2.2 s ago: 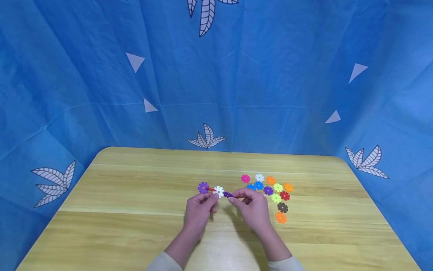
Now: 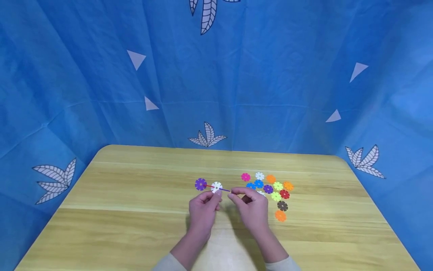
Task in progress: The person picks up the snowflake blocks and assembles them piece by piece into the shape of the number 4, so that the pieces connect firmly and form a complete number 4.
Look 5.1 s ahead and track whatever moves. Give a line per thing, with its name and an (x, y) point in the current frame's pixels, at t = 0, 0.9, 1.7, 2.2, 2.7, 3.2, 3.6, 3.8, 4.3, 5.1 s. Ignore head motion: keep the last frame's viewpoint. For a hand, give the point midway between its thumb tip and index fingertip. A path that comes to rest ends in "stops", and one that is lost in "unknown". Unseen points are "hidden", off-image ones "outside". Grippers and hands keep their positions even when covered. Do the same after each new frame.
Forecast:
chain of joined snowflake blocks (purple, red, white): (216, 187) (213, 185) (210, 184) (208, 182) (208, 183) (208, 184) stops
purple snowflake block: (225, 190) (222, 188) (219, 186) (217, 185) (217, 184) (217, 185) (217, 185) stops
orange snowflake block: (280, 215) (280, 215) (280, 215) (280, 215) (280, 215) (280, 215) (283, 217) (283, 217) (278, 216) (259, 210)
left hand: (223, 192) (219, 190) (216, 188) (214, 187) (214, 187) (215, 188) stops
right hand: (231, 192) (259, 193) (278, 208) (282, 214) (282, 214) (283, 216) (284, 217) (285, 218) (281, 215) (262, 210)

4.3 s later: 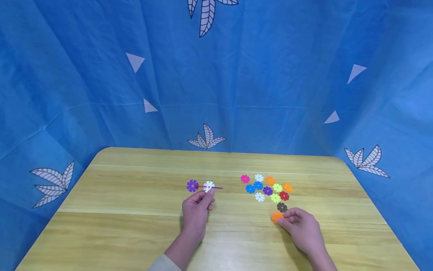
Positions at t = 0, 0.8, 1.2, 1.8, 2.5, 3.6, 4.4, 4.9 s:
chain of joined snowflake blocks (purple, red, white): (208, 186) (210, 187) (210, 188) (212, 189) (213, 190) (214, 192) stops
purple snowflake block: (218, 187) (219, 189) (219, 190) (221, 192) (222, 193) (222, 195) stops
orange snowflake block: (277, 218) (259, 212) (252, 208) (243, 202) (236, 197) (232, 197) (233, 198) (231, 201)
left hand: (216, 190) (217, 192) (217, 192) (218, 193) (220, 195) (220, 197) (222, 198) (221, 201)
right hand: (280, 217) (262, 211) (255, 209) (246, 203) (240, 197) (236, 198) (236, 199) (235, 202)

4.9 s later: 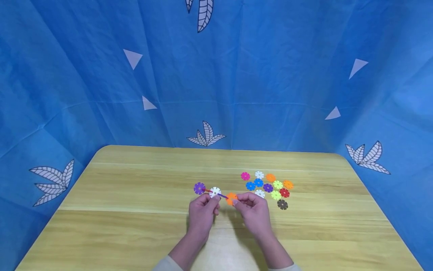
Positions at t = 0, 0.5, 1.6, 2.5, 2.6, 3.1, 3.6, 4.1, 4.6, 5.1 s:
chain of joined snowflake blocks (purple, red, white): (215, 192) (215, 189) (210, 192) (205, 190) stops
purple snowflake block: (223, 196) (223, 193) (218, 194) (213, 192) stops
orange snowflake block: (231, 199) (231, 196) (226, 194) (221, 193) stops
right hand: (235, 200) (234, 198) (232, 195) (260, 198) (263, 199) (276, 202) (282, 202) stops

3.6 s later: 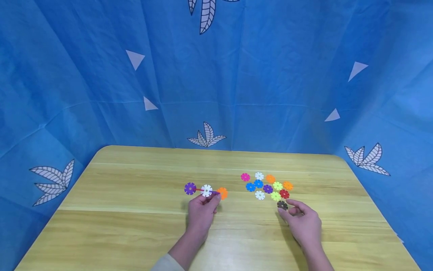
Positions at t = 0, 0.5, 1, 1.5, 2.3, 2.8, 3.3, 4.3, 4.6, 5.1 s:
brown snowflake block: (282, 205) (282, 205) (282, 206) (283, 206) (275, 204) (263, 202) (252, 200) (236, 198) stops
right hand: (282, 204) (283, 205) (282, 205) (283, 206) (276, 205) (266, 205) (254, 204) (238, 201) stops

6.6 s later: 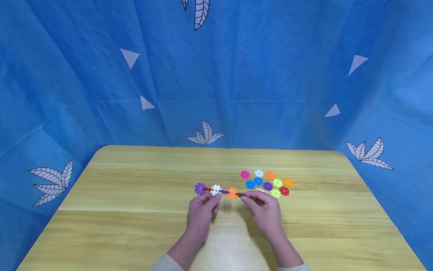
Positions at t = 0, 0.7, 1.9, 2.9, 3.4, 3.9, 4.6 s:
chain of joined snowflake blocks (purple, red, white): (216, 190) (211, 192) (206, 189) stops
purple snowflake block: (224, 192) (220, 193) (214, 191) stops
orange snowflake block: (232, 193) (228, 194) (223, 192) stops
brown snowflake block: (240, 195) (236, 196) (231, 194) stops
right hand: (243, 196) (242, 197) (272, 194) (273, 196) stops

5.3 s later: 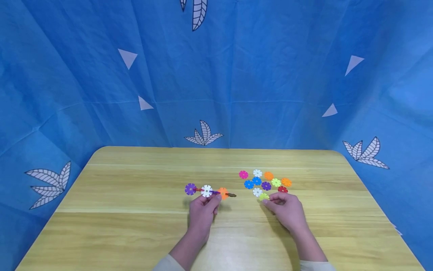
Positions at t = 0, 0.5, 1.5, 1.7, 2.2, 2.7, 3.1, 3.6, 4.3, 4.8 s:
chain of joined snowflake blocks (purple, red, white): (206, 191) (207, 191) (207, 191) (207, 191) (207, 194) (207, 193) (209, 193) (209, 194) (217, 191) (223, 192)
purple snowflake block: (215, 193) (215, 193) (215, 193) (215, 193) (215, 195) (215, 194) (217, 192) (217, 193) (225, 190) (231, 190)
orange snowflake block: (223, 193) (223, 193) (223, 194) (224, 194) (224, 195) (223, 194) (226, 192) (226, 191) (234, 189) (239, 187)
brown snowflake block: (231, 195) (232, 195) (232, 195) (232, 196) (232, 196) (232, 195) (234, 191) (234, 190) (242, 187) (247, 185)
yellow-green snowflake block: (264, 197) (257, 199) (243, 198) (242, 198) (240, 199) (239, 197) (241, 190) (242, 188) (249, 186) (254, 184)
left hand: (222, 196) (223, 196) (222, 196) (223, 196) (224, 198) (225, 198) (227, 194) (227, 195) (219, 197) (205, 194)
right hand: (266, 200) (258, 202) (246, 197) (245, 197) (243, 198) (242, 197) (241, 191) (232, 196) (237, 194) (242, 193)

